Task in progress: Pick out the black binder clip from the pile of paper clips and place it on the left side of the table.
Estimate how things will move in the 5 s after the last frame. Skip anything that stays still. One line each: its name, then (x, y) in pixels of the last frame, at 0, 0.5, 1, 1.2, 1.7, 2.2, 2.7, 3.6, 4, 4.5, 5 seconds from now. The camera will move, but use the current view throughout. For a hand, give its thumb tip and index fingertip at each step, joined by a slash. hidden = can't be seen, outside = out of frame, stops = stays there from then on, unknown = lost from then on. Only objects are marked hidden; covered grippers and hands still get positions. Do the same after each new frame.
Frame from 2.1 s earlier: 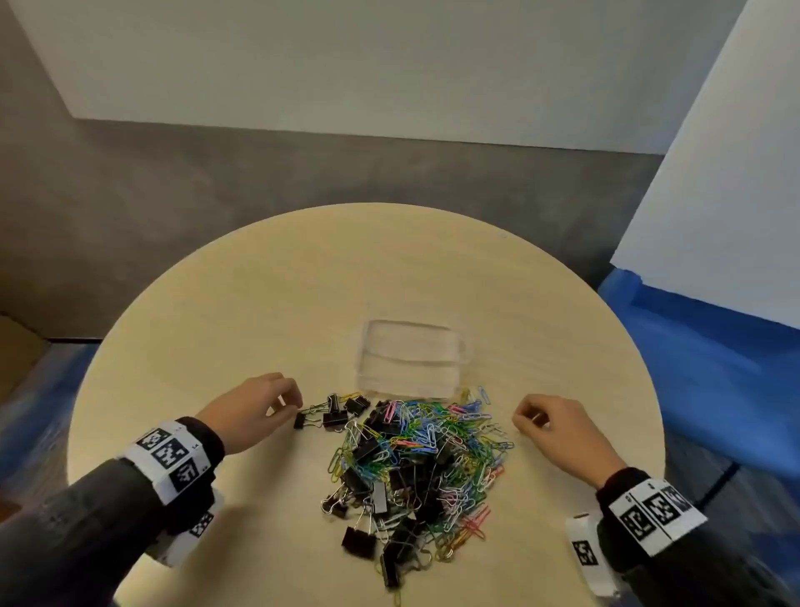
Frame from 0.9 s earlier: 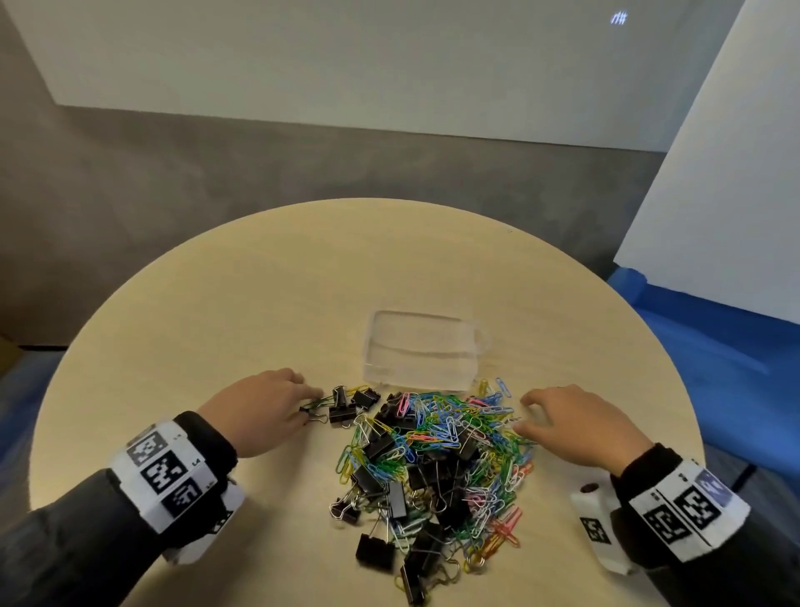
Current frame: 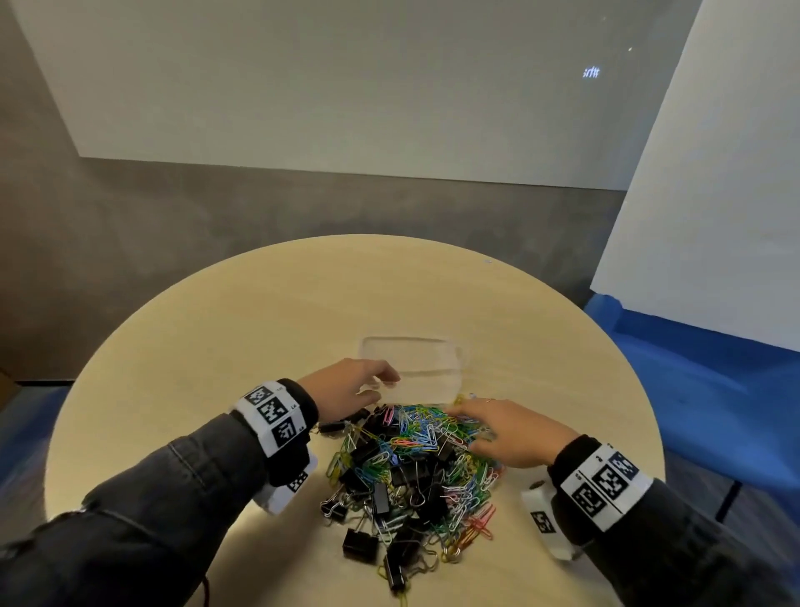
black binder clip: hidden hidden hidden hidden hidden hidden hidden (388, 448) (384, 452) (400, 432) (418, 409)
black binder clip: hidden hidden hidden hidden hidden hidden hidden (437, 472) (465, 405) (505, 408) hidden
bunch of colored paper clips: hidden hidden hidden hidden hidden (452, 441) (441, 410) (388, 388) stops
left hand: (379, 390)/(397, 378) (383, 409)/(405, 405) (404, 392)/(416, 391) (410, 409)/(421, 411) (411, 421)/(425, 421) (433, 453)/(455, 437) (425, 417)/(432, 413) (386, 447)/(394, 428) (382, 435)/(392, 430) (400, 413)/(408, 408) (407, 392)/(420, 392)
right hand: (467, 443)/(443, 406) (461, 470)/(436, 433) (462, 482)/(446, 438) (467, 461)/(461, 448) (447, 389)/(444, 386) (466, 499)/(452, 441) (475, 437)/(474, 435) (439, 478)/(430, 465) (479, 394)/(475, 394) (512, 394)/(509, 387) (446, 411)/(441, 401)

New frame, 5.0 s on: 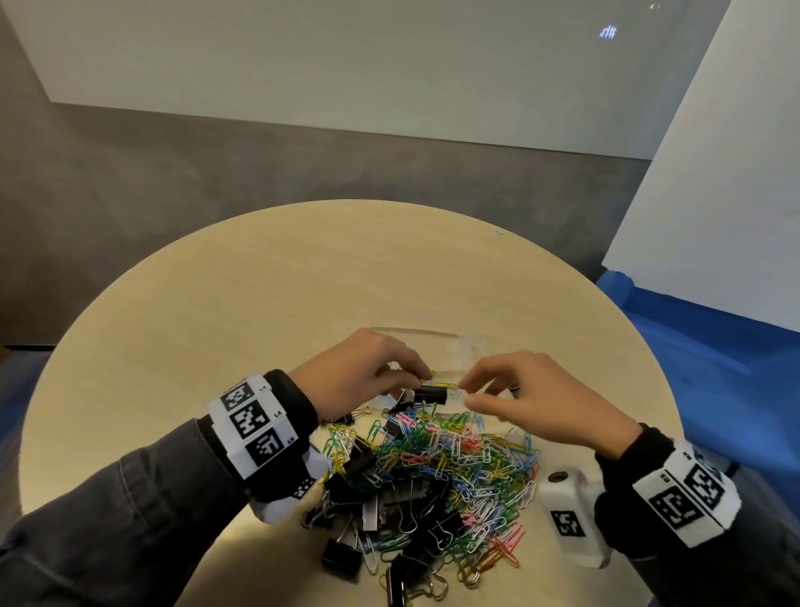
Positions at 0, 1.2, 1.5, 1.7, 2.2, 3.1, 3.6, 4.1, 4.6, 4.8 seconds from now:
black binder clip: (430, 395) (291, 372) hidden hidden hidden hidden (285, 373) stops
left hand: (419, 377)/(433, 376) (300, 354)/(303, 346) (325, 417)/(343, 376) (318, 436)/(340, 401) (322, 397)/(334, 403) (312, 424)/(320, 414) (259, 420)/(273, 416) (259, 376)/(297, 376) (301, 402)/(349, 388) (303, 415)/(358, 408)
right hand: (461, 398)/(456, 387) (517, 413)/(517, 393) (509, 398)/(515, 385) (501, 403)/(507, 390) (492, 407)/(498, 396) (375, 414)/(351, 422) (353, 430)/(315, 428) (363, 438)/(325, 435) (426, 431)/(395, 413) (430, 449)/(398, 429)

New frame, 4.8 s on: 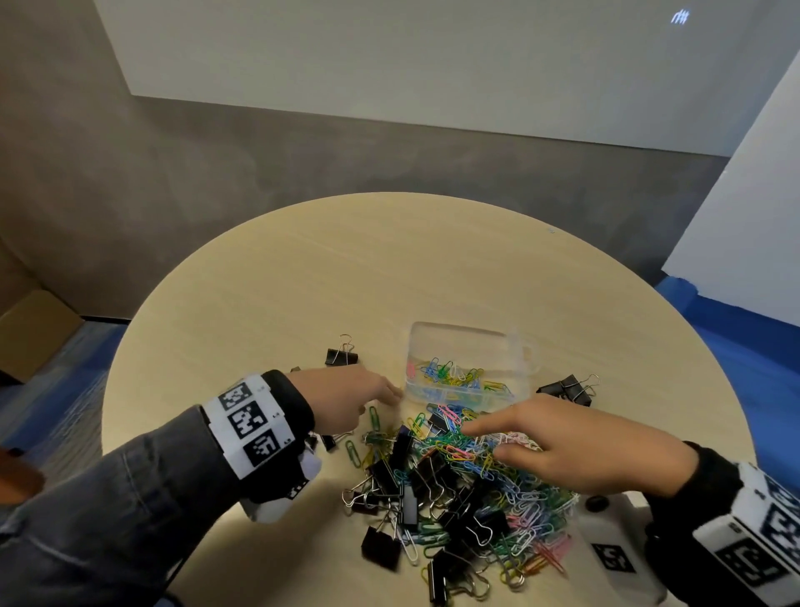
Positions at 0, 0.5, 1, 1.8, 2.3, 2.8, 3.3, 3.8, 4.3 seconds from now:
black binder clip: (401, 448) (406, 444) (406, 450) (409, 382) (366, 379) hidden hidden hidden hidden
small black binder clip: hidden hidden hidden (411, 440) (411, 440) (411, 440) (410, 431) (382, 381) (360, 377)
small black binder clip: hidden hidden (467, 432) (518, 401) (549, 394) (551, 400) (551, 400) hidden hidden
black binder clip: hidden hidden hidden hidden hidden (431, 476) (428, 482) (481, 400) (579, 395)
left hand: (353, 401)/(405, 399) (400, 447)/(425, 432) (402, 461)/(421, 446) (411, 376)/(416, 380) (358, 365)/(368, 375) (390, 393)/(391, 385) (408, 439)/(420, 431) (383, 383)/(401, 373) (361, 377)/(378, 369)
right hand: (482, 446)/(448, 424) (465, 419)/(435, 425) (462, 442)/(454, 429) (512, 399)/(515, 402) (548, 381)/(565, 381) (535, 379)/(550, 385) (411, 514)/(409, 465) (459, 426)/(456, 401) (588, 406)/(566, 390)

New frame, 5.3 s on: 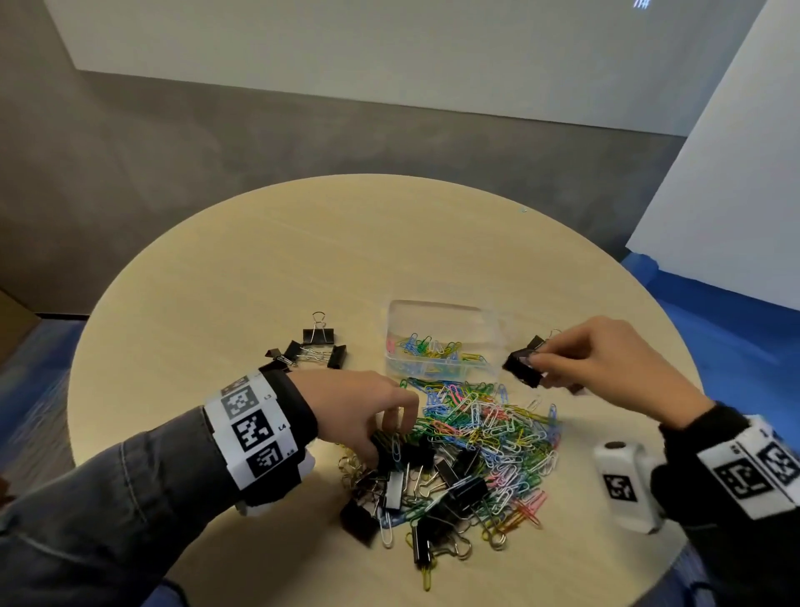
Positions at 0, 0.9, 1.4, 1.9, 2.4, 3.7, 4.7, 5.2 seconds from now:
black binder clip: (524, 367) (567, 376) stops
black binder clip: hidden (468, 495) (472, 494) (526, 417) (579, 414) hidden (579, 417) hidden
left hand: (380, 462)/(407, 427) (395, 467)/(420, 438) (326, 348)/(340, 340) (362, 410)/(342, 403) (311, 421)/(304, 399) (412, 464)/(432, 448) (323, 348)/(325, 342) (357, 487)/(362, 441)
right hand: (529, 360)/(528, 368) (496, 485)/(484, 462) (457, 511)/(446, 486) (514, 433)/(522, 415) (589, 414)/(585, 399) (512, 420)/(507, 398) (439, 464)/(413, 454) (399, 402)/(417, 394)

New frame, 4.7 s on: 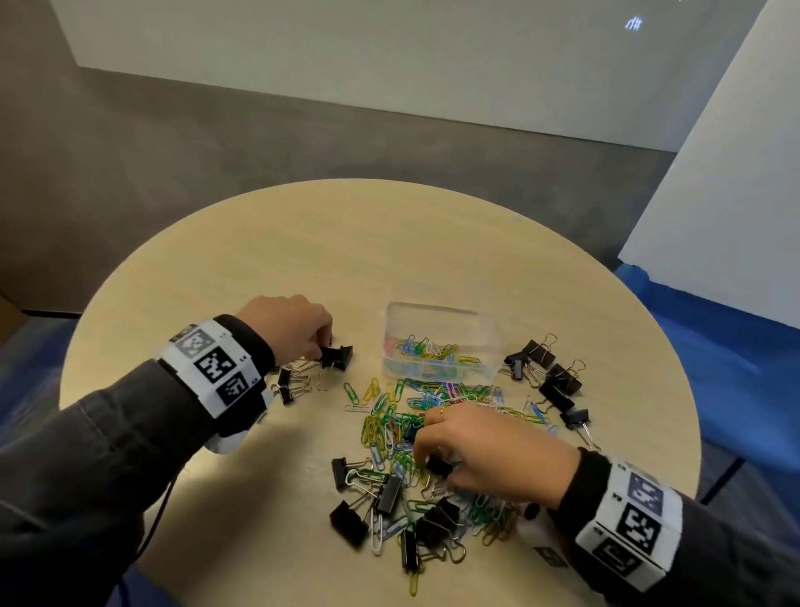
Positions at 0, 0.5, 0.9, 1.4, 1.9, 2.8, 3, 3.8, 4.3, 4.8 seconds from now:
black binder clip: (389, 496) (389, 496) (389, 496) (389, 496) (393, 479) hidden hidden hidden hidden hidden
small black binder clip: (340, 473) (336, 465) (333, 458) (324, 413) hidden hidden hidden hidden hidden hidden
small black binder clip: hidden (416, 433) (416, 433) (415, 432) (411, 419) (390, 365) (354, 388) (337, 419) hidden hidden
left hand: (322, 346)/(324, 341) (354, 485)/(360, 440) (343, 474)/(351, 450) (326, 448)/(342, 406) (387, 488)/(399, 456) (319, 435)/(354, 410) (305, 425)/(319, 415) (338, 434)/(324, 438) (348, 450)/(344, 439) (354, 517)/(371, 503)
right hand: (436, 463)/(411, 453) (398, 400)/(416, 393) (324, 379)/(355, 373) (408, 447)/(415, 423) (396, 434)/(411, 410) (389, 376)/(395, 366) (351, 395)/(362, 387) (334, 435)/(349, 417) (355, 392)/(341, 391) (420, 464)/(389, 437)

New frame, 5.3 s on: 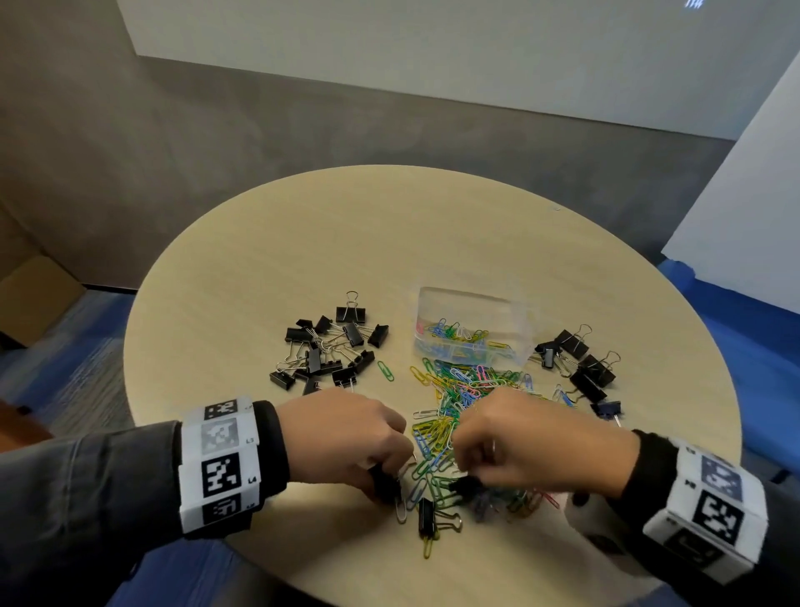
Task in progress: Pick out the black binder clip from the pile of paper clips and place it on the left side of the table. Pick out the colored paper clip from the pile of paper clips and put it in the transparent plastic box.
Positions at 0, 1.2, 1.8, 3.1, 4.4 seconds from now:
transparent plastic box: (470, 327) (470, 327) (470, 327) (476, 326) (472, 346)
left hand: (387, 486)/(396, 466) (365, 421)/(353, 397) (422, 453)/(432, 437) (413, 340)/(440, 312) (448, 508)/(505, 424)
right hand: (473, 468)/(467, 478) (425, 455)/(392, 394) (457, 496)/(451, 496) (518, 407)/(512, 356) (512, 505)/(490, 404)

